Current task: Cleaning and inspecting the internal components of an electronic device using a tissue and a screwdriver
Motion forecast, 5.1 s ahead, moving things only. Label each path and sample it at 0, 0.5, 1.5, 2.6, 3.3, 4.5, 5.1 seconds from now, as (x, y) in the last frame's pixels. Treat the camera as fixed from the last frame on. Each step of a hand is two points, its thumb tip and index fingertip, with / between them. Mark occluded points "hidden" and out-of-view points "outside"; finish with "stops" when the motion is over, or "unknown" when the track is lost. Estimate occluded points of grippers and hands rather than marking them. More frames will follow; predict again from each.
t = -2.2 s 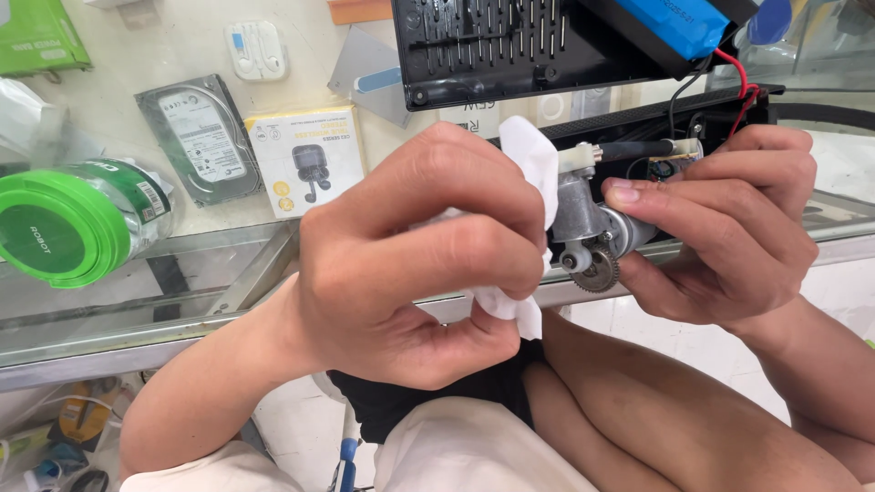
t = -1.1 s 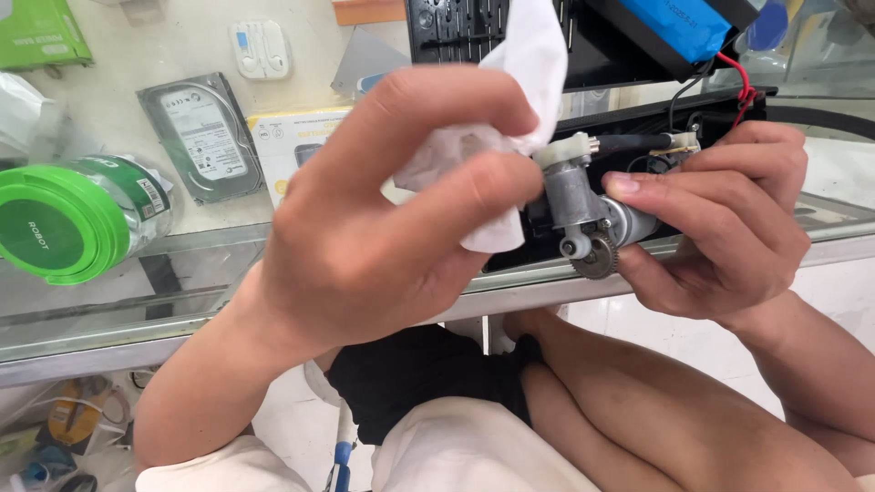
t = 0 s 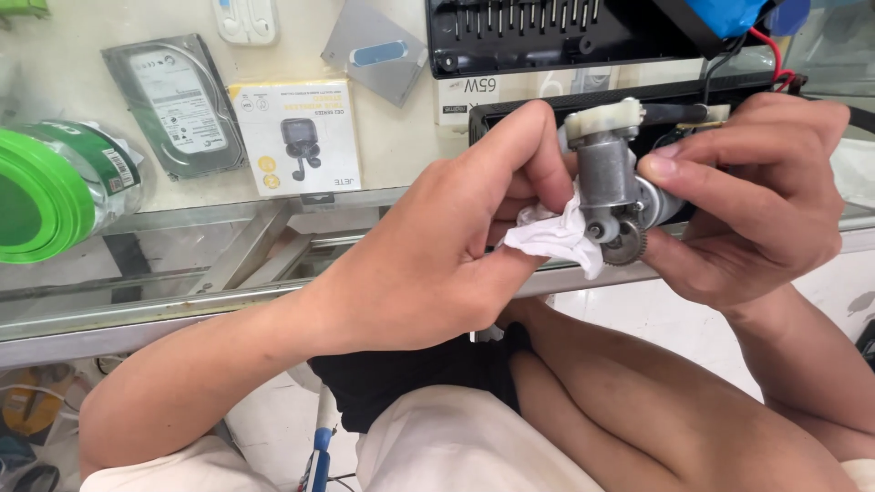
white tissue: (554, 235) (551, 252) outside stops
silver motor and pump assembly: (615, 189) (600, 180) (644, 196) (634, 206) (626, 192) (605, 211) (605, 223)
left hand: (494, 251)/(538, 211) (550, 244)/(523, 213) (564, 202)/(662, 178) (623, 243)/(638, 159) (592, 220)/(584, 159) (615, 247)/(610, 238) (630, 229)/(597, 225)
right hand: (644, 226)/(653, 165) (630, 217)/(648, 149) (638, 223)/(675, 152) (687, 223)/(680, 184) (701, 231)/(709, 162) (636, 225)/(597, 193) (632, 224)/(589, 204)

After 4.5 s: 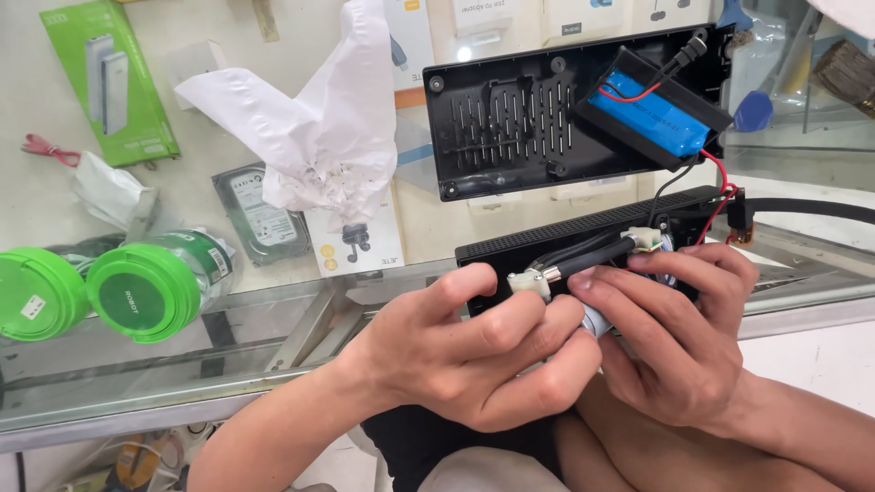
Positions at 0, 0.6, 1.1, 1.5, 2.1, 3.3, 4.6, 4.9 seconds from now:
silver motor and pump assembly: (577, 312) (580, 321) (597, 316) (592, 319) (585, 318) (573, 309) (577, 309) (580, 312)
left hand: (564, 355)/(569, 342) (573, 341)/(560, 331) (583, 342)/(579, 338) (590, 371)/(578, 318) (581, 364)/(569, 328) (556, 315)/(549, 248) (558, 330)/(524, 284) (564, 334)/(528, 286)
right hand: (617, 316)/(582, 287) (618, 314)/(580, 295) (612, 335)/(589, 286) (618, 327)/(589, 285) (615, 333)/(590, 287) (615, 323)/(586, 282) (587, 407)/(582, 393) (578, 368)/(544, 377)

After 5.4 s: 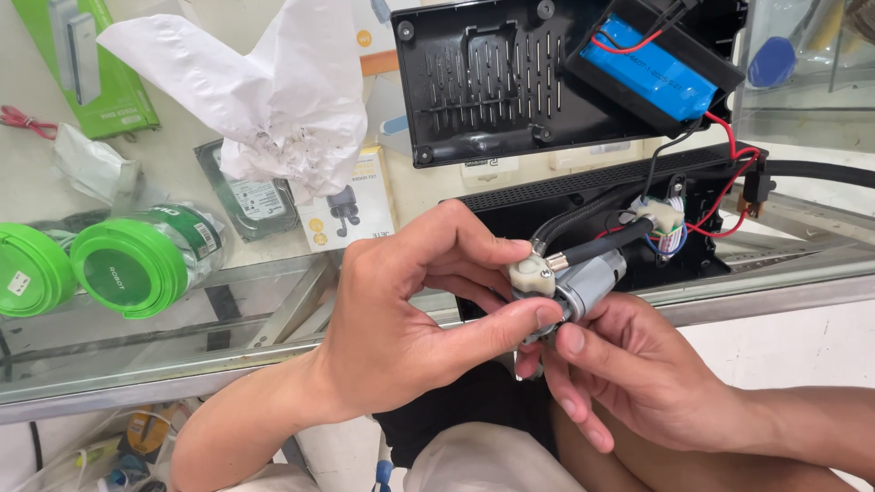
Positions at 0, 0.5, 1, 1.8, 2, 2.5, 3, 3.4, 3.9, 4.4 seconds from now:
left hand: (550, 315)/(515, 267) (549, 307)/(511, 263) (550, 305)/(512, 262) (545, 298)/(506, 249) (549, 307)/(507, 246) (554, 307)/(510, 251) stops
right hand: (566, 333)/(529, 353) (565, 347)/(532, 334) (576, 328)/(525, 328) (582, 329)/(539, 334) (579, 332)/(550, 340) (587, 326)/(555, 344) (584, 329)/(534, 328) (577, 326)/(536, 330) (582, 324)/(539, 339) (572, 328)/(543, 346)

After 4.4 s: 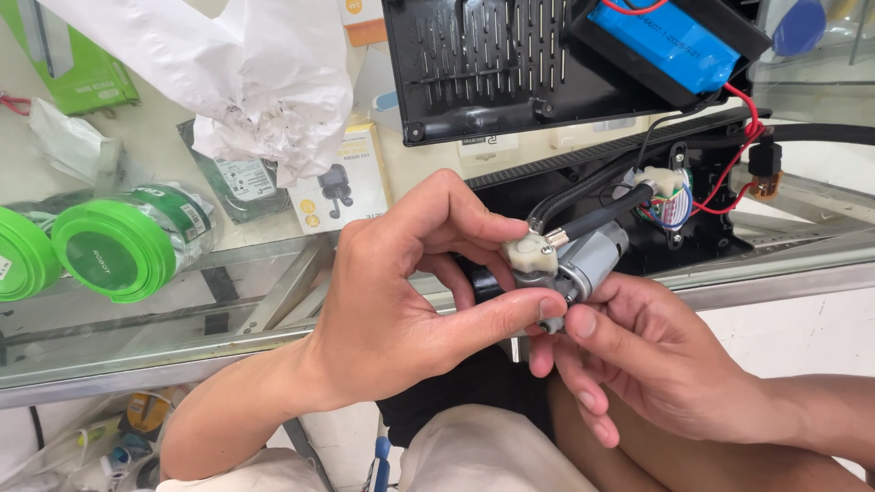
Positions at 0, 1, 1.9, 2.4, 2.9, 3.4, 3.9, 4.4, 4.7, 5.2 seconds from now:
left hand: (551, 302)/(510, 241) (557, 306)/(515, 244) (557, 313)/(515, 251) (550, 311)/(511, 253) (546, 312)/(507, 255) (540, 313)/(500, 257) (536, 311)/(497, 261) (535, 304)/(500, 256) (536, 302)/(497, 254) (536, 293)/(498, 241)
right hand: (575, 318)/(543, 335) (567, 325)/(533, 328) (584, 332)/(539, 339) (571, 332)/(573, 350) (585, 331)/(557, 350) (588, 335)/(570, 351) (577, 329)/(568, 350) (574, 326)/(586, 347) (579, 325)/(573, 350) (572, 331)/(555, 328)

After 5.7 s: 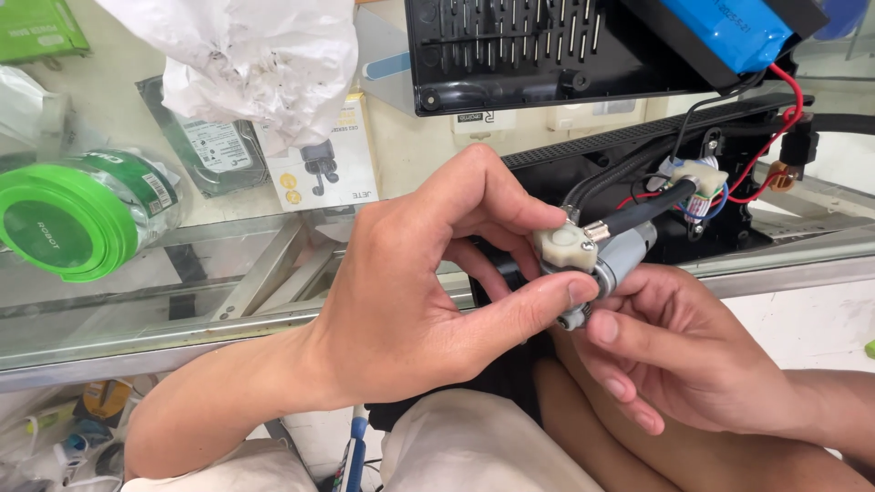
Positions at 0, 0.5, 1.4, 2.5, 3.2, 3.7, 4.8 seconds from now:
silver motor and pump assembly: (597, 260) (594, 263) (602, 265) (614, 254) (600, 251) (580, 250) (555, 245)
left hand: (584, 291)/(542, 228) (584, 292)/(544, 231) (591, 292)/(563, 226) (581, 277)/(556, 211) (566, 278)/(540, 203) (532, 255)/(526, 216) (489, 227)/(474, 186)
right hand: (599, 325)/(557, 318) (581, 318)/(580, 344) (601, 320)/(543, 327) (584, 363)/(529, 317) (585, 372)/(633, 376) (607, 354)/(607, 342) (612, 270)/(642, 251)

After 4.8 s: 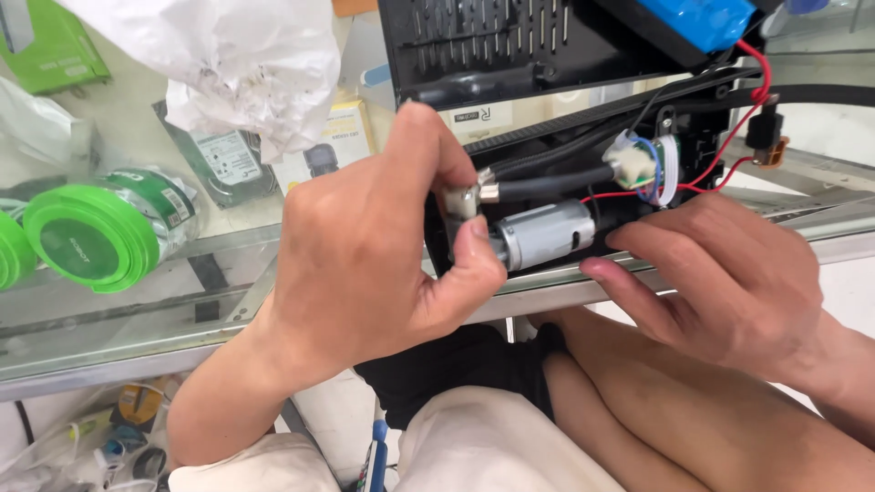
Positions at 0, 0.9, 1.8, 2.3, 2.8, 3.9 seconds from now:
silver motor and pump assembly: (526, 232) (511, 242) (506, 225) (519, 212) (514, 209) (515, 205)
left hand: (465, 219)/(447, 181) (461, 248)/(465, 196) (464, 215)/(436, 176) (469, 219)/(442, 179) (476, 173)/(448, 179) (457, 183)/(441, 237)
right hand: (597, 256)/(626, 237) (680, 152)/(686, 138) (624, 136)/(618, 112) (636, 111)/(620, 101) (602, 148)/(607, 106) (593, 130)/(607, 122)

